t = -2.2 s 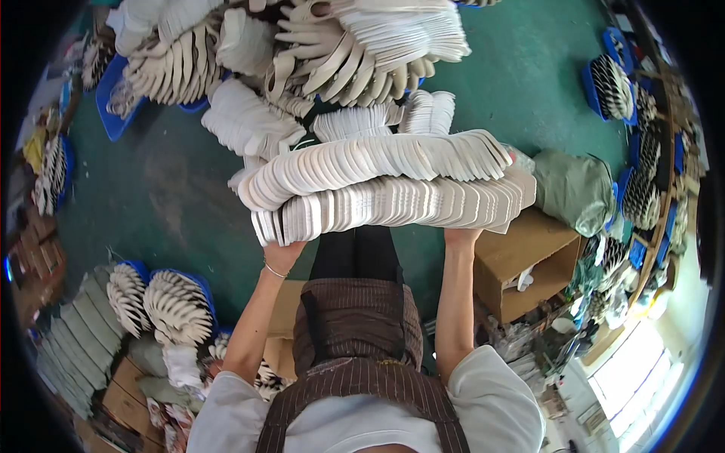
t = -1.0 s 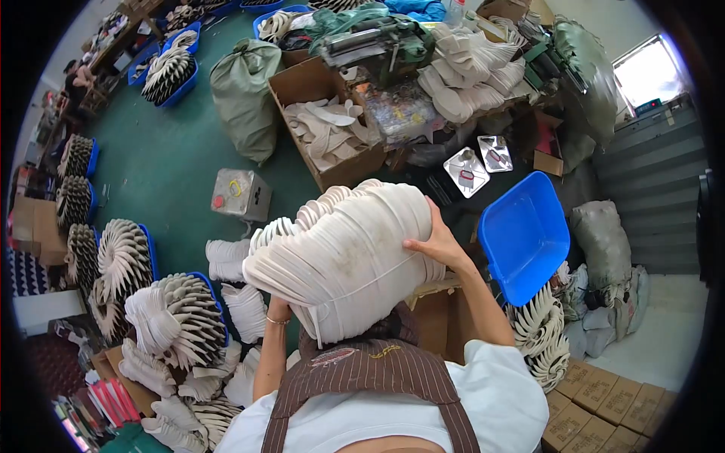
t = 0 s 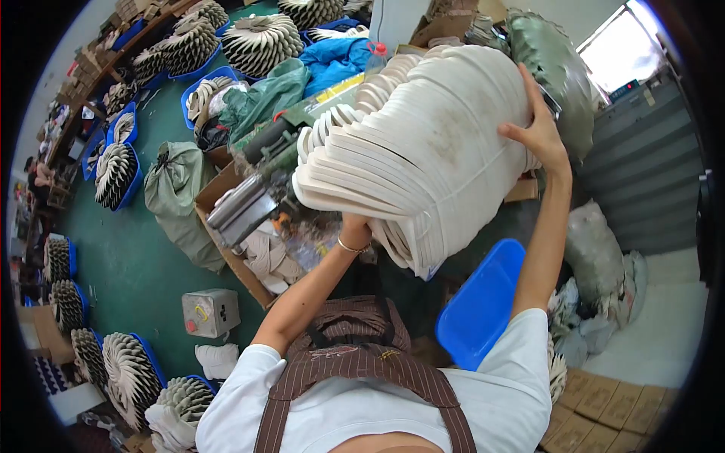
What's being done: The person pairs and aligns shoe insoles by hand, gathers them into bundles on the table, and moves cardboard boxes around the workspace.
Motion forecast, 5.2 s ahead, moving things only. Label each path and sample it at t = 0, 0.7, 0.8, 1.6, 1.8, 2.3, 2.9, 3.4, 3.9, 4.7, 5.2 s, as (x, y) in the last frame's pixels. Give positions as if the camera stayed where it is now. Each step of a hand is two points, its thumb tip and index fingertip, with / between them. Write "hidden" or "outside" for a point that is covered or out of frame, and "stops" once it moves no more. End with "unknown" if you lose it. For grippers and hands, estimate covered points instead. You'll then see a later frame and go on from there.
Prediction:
tied bundle of white insoles: (425, 159) (415, 149) (417, 149) (414, 136) (415, 161) (406, 145) (419, 135) (414, 107) (393, 118) stops
tied bundle of beige insoles: (368, 96) hidden hidden hidden hidden (368, 164) stops
thick stack of insoles: hidden hidden hidden hidden (425, 87) (519, 58) (506, 87) (487, 105) (482, 79) (201, 252) (194, 298)
left hand: (372, 209)/(371, 187) (447, 110)/(433, 88) (443, 112)/(426, 90) (428, 113)/(413, 88) (440, 109)/(431, 86) (426, 102)/(415, 103) (436, 143)/(440, 114) (415, 119)/(418, 101) (481, 143)/(446, 98) (230, 278)/(169, 284) (173, 311)/(181, 295)
right hand: (492, 132)/(519, 71) (440, 120)/(447, 86) (441, 121)/(447, 86) (450, 95)/(467, 64) (443, 105)/(448, 57) (521, 64)/(534, 55) (512, 91)/(523, 83) (494, 109)/(503, 101) (465, 106)/(519, 86) (234, 271)/(237, 229) (265, 254)/(266, 241)

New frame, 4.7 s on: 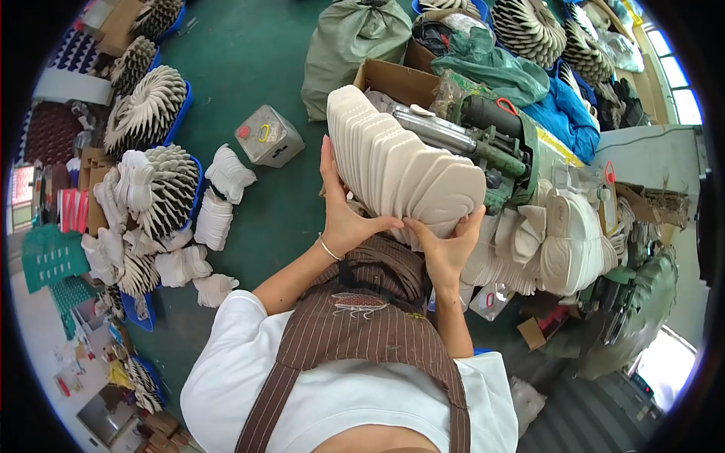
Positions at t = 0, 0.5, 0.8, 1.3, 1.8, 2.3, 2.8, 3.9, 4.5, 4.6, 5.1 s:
thick stack of insoles: (402, 164) (311, 156) (301, 161) (322, 164) (357, 141) (380, 151) (308, 133) (326, 155) (365, 150) (361, 146) (335, 145)
left hand: (403, 223)/(325, 138) (279, 145)/(298, 135) (264, 146)/(290, 138) (292, 150)/(318, 145) (356, 167)/(320, 127) (359, 168)/(339, 132) (294, 131)/(292, 119) (307, 148)/(335, 136) (359, 162)/(339, 135) (361, 162)/(339, 136) (328, 152)/(335, 141)
right hand: (410, 219)/(454, 195) (416, 207)/(427, 199) (432, 179)/(439, 172) (413, 185)/(416, 180) (356, 188)/(387, 167) (389, 187)/(409, 175) (416, 195)/(424, 190) (411, 188)/(413, 183) (407, 177)/(392, 159) (414, 175)/(400, 156) (406, 198)/(433, 181)

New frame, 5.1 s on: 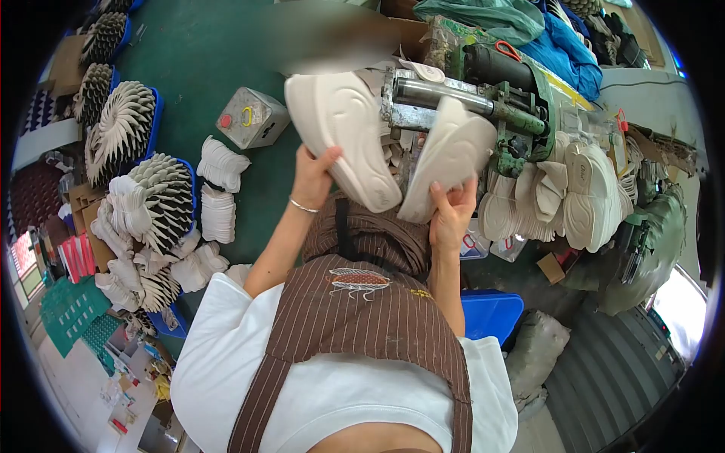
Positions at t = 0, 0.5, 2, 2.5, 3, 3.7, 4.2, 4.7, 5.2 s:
thick stack of insoles: (340, 136) (324, 152) (346, 146) (370, 146) (363, 147) (368, 143) (368, 138) (364, 140) (376, 143)
left hand: (334, 148)/(337, 129) (291, 155)/(339, 119) (319, 155)/(343, 134) (373, 175)/(371, 142) (382, 175)/(373, 143) (372, 160)/(371, 138) (373, 154)/(374, 137) (359, 137)/(379, 133) (368, 139)/(389, 140)
right hand: (432, 184)/(457, 159) (428, 162)/(429, 152) (440, 152)/(442, 143) (408, 161)/(400, 159) (411, 166)/(412, 169) (405, 150)/(401, 151) (412, 160)/(408, 160) (435, 157)/(432, 157) (433, 146)/(432, 142)

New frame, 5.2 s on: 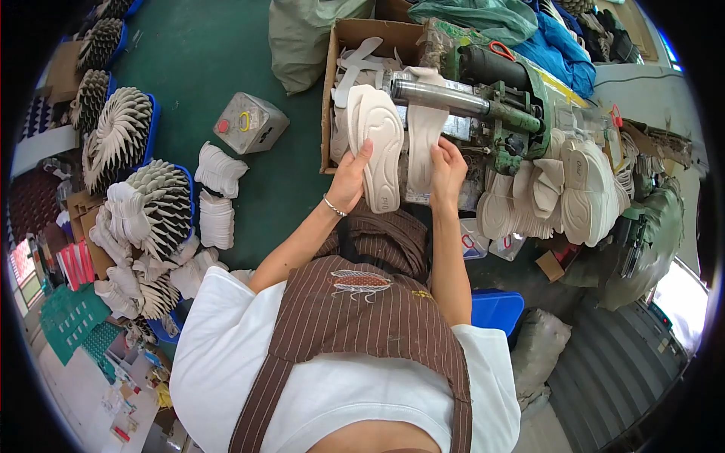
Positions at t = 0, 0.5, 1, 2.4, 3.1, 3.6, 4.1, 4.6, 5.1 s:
thin stack of insoles: hidden hidden hidden hidden (659, 243) (579, 199) (393, 153) (334, 162) (362, 148)
left hand: (368, 140)/(389, 141) (367, 145)/(383, 143) (389, 156)/(386, 142) unknown
right hand: (431, 146)/(431, 142) (424, 151)/(424, 148) (413, 171)/(408, 173) (615, 211)/(615, 199) (650, 263)/(656, 261) (569, 232)/(578, 219) (455, 205)/(468, 190) (422, 176)/(425, 163) (418, 177)/(417, 174)

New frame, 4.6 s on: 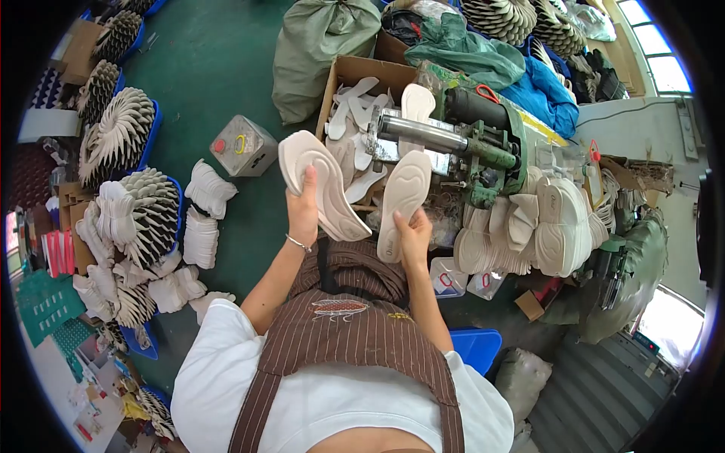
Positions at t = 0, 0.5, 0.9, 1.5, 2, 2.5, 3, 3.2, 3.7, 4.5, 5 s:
thin stack of insoles: (321, 183) (347, 173) (379, 196) hidden hidden hidden hidden hidden hidden hidden hidden
cardboard box of loose insoles: (360, 130) (360, 130) (360, 130) (360, 130) (360, 130) (361, 128) (345, 166) (335, 198) (262, 315) (261, 328) (261, 328)
empty cardboard box: hidden hidden hidden hidden (333, 362) (333, 362) (333, 362) (333, 362) (333, 362) (332, 358) (333, 340)
left hand: (307, 166)/(314, 159) (360, 174)/(366, 173) (375, 181)/(375, 180) (302, 219)/(292, 206) (309, 145)/(303, 125) (323, 132)/(314, 127) (299, 146)/(292, 149) (292, 167)/(285, 170) (209, 301)/(205, 299) (199, 175)/(200, 171) (197, 188)/(198, 186)
right hand: (401, 205)/(405, 194) (397, 206)/(396, 203) (382, 208)/(380, 201) (360, 224)/(355, 226) (354, 209)/(357, 221) (352, 201)/(354, 206) (319, 236)/(319, 240) (303, 263)/(302, 266) (221, 366)/(219, 365) (317, 343)/(317, 351) (312, 328)/(318, 327)

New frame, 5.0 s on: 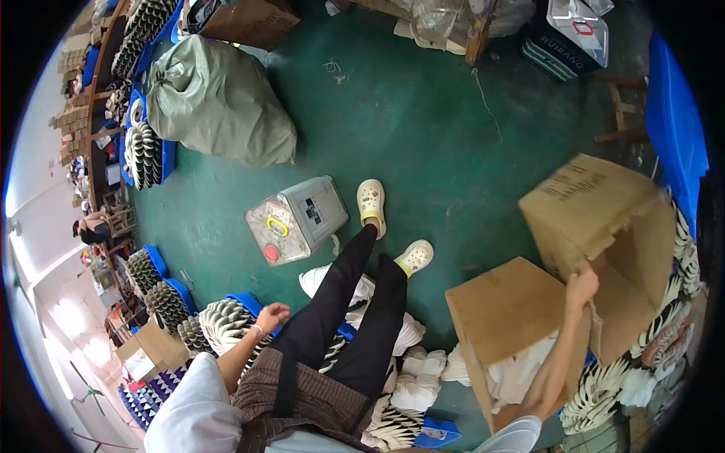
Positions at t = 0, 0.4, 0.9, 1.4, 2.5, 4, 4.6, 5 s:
empty cardboard box: (600, 249) (496, 153) (402, 136) (303, 93) (316, 24) stops
left hand: (287, 314)/(288, 310) (377, 272)/(369, 239) (318, 176)/(314, 186) (264, 154)/(266, 158) (303, 239)/(300, 229) unknown
right hand: (577, 274)/(581, 263) (346, 201)/(337, 184) (511, 229)/(545, 253) (443, 143)/(449, 131) (585, 267)/(582, 256) unknown

